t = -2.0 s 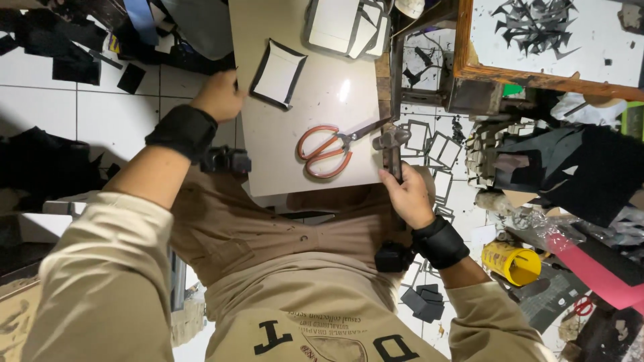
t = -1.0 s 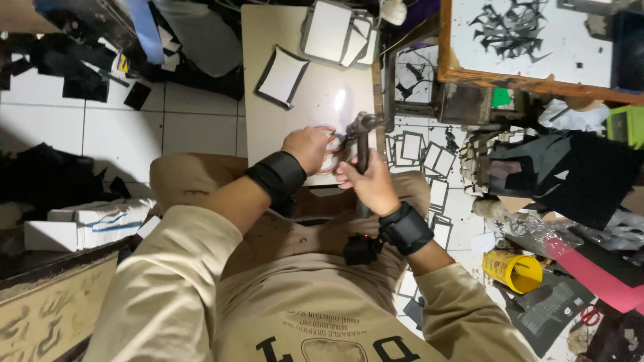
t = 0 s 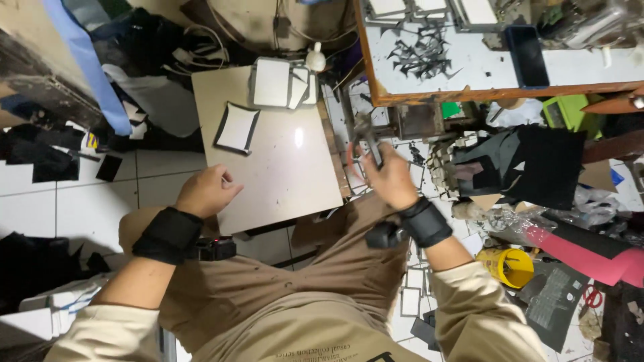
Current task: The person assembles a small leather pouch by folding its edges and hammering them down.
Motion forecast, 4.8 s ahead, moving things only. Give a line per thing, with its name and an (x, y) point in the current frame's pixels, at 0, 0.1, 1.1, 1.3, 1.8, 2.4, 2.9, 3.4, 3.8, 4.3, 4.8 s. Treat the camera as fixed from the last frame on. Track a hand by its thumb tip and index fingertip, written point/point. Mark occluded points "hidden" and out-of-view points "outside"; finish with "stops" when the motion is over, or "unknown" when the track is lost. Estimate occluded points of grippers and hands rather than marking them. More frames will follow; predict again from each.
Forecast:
orange-handled scissors: (358, 151) (380, 131) (422, 84) stops
ball-peen hammer: (372, 146) (392, 121) (367, 149) (331, 169) (333, 158) stops
black leather pouch piece with white panel: (236, 129) (236, 129) (243, 123) (241, 135) (247, 199) (239, 205) (243, 198) (239, 200) (234, 198) (236, 195) (231, 201)
left hand: (241, 187)/(227, 181) (240, 182)/(226, 177) (250, 140)/(222, 122) (246, 146)/(229, 140) (264, 197)/(254, 198) (280, 218)/(271, 203) (283, 214)/(276, 203) (284, 211)/(276, 204) (283, 213)/(284, 212) stops
right hand: (364, 158)/(373, 151) (382, 139)/(395, 134) (367, 163)/(379, 154) (330, 186)/(341, 173) (333, 174)/(343, 164) (292, 223)/(291, 213) (292, 220)/(293, 216) (292, 221)/(293, 213) stops

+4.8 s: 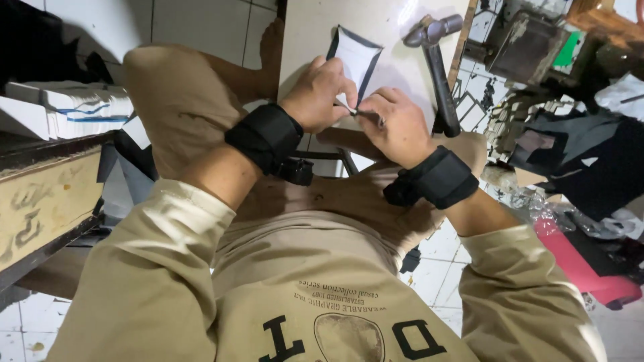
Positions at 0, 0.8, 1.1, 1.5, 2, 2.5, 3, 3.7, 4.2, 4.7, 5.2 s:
ball-peen hammer: (439, 68) (439, 68) (439, 68) (439, 68) (439, 68) (439, 68) (439, 68) (439, 68) (439, 68) (427, 59) (365, 122)
left hand: (346, 112)/(346, 108) (346, 114)/(347, 110) (346, 113)/(346, 111) (342, 112)/(340, 109) (342, 114)/(337, 103) (342, 112)/(337, 103) (344, 115)/(338, 102) (348, 115)/(343, 98) (349, 110)/(348, 86) (343, 108)/(338, 85) (337, 101)/(335, 87)
right hand: (360, 120)/(362, 111) (359, 116)/(358, 111) (357, 116)/(357, 111) (360, 118)/(357, 110) (363, 123)/(359, 118) (358, 118)/(354, 113) (364, 121)/(356, 112) (371, 121)/(359, 105) (362, 109)/(358, 103) (425, 78)/(438, 55) (366, 130)/(377, 121)

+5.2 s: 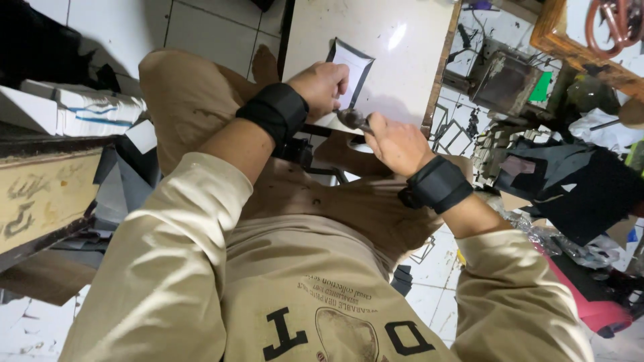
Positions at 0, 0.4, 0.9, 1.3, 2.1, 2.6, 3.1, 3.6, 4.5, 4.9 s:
ball-peen hammer: (365, 126) (370, 122) (429, 85) (433, 88) (425, 88) (419, 94) (428, 97) (427, 81) stops
left hand: (338, 106)/(337, 93) (339, 107)/(339, 93) (331, 99)/(334, 80) (294, 96)/(277, 98) (298, 107)/(284, 108) (297, 111)/(285, 118) (235, 120)/(229, 110) (113, 118)/(110, 109) (74, 107)/(73, 109) (78, 107)/(80, 112)
right hand: (366, 135)/(377, 125) (369, 131)/(379, 122) (421, 96)/(431, 87) (431, 103)/(438, 87) (421, 102)/(430, 87) (413, 111)/(427, 87) (416, 112)/(428, 85) (404, 105)/(413, 80) (397, 105)/(406, 80) (398, 106)/(407, 82)

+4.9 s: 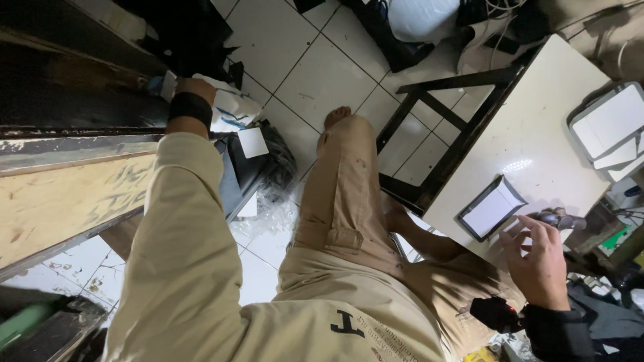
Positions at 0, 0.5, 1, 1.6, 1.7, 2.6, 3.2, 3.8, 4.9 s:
stack of white cards: hidden hidden hidden (252, 80) (293, 91) (370, 165) (379, 160) (393, 159) (388, 151)
left hand: (205, 94)/(202, 97) (193, 100)/(191, 97) (197, 108)/(198, 109) (242, 78)/(237, 67) (287, 84)/(283, 69) (369, 155)/(366, 119) (378, 151)/(382, 115) (392, 150)/(398, 124) (390, 157)/(389, 149)
right hand: (502, 235)/(520, 217) (505, 237)/(523, 220) (508, 242)/(527, 225) (500, 232)/(521, 212) (480, 225)/(495, 202) (422, 209)/(428, 187) (422, 220)/(431, 200) (420, 217)/(427, 197) (461, 226)/(472, 204)

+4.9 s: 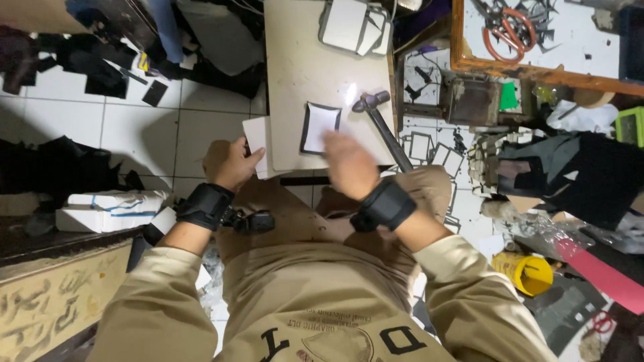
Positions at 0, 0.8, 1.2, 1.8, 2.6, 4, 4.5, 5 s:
stack of white cards: (260, 145) (260, 149) (259, 145) (259, 139) (264, 143) (264, 136) (273, 153) (270, 148)
white card: hidden hidden hidden hidden hidden (253, 146) (155, 166) (133, 179)
left hand: (263, 149)/(261, 143) (262, 147)/(256, 131) (262, 144)/(262, 133) (258, 145)/(250, 138) (260, 167)/(250, 135) (256, 164)/(258, 160) (151, 185)/(154, 182) (135, 197)/(136, 195)
right hand: (331, 158)/(323, 137) (351, 161)/(364, 143) (346, 162)/(360, 144) (349, 162)/(359, 139) (364, 160)/(364, 140) (272, 177)/(257, 163) (287, 175)/(276, 145) (293, 174)/(280, 147)

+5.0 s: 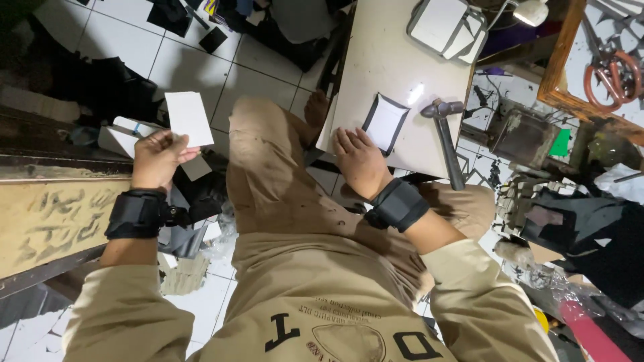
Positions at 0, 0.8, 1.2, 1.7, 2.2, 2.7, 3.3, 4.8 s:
stack of white cards: (327, 129) (332, 145) (334, 144) (333, 130) (342, 137) (341, 137) (328, 144) (323, 143)
white card: (188, 120) (312, 132) (314, 132) (248, 114) (146, 157) (133, 147) hidden hidden
left hand: (185, 137)/(186, 136) (303, 149)/(306, 145) (291, 143)/(302, 147) (234, 140)/(238, 135) (153, 164)/(158, 162) (157, 150)/(162, 149) (316, 160)/(316, 162) (317, 160)/(314, 162)
right hand: (341, 161)/(337, 130) (314, 168)/(326, 105) (316, 166)/(325, 106) (326, 157)/(337, 106) (342, 165)/(350, 117) (342, 165)/(353, 116) (333, 176)/(338, 116) (346, 169)/(342, 158)

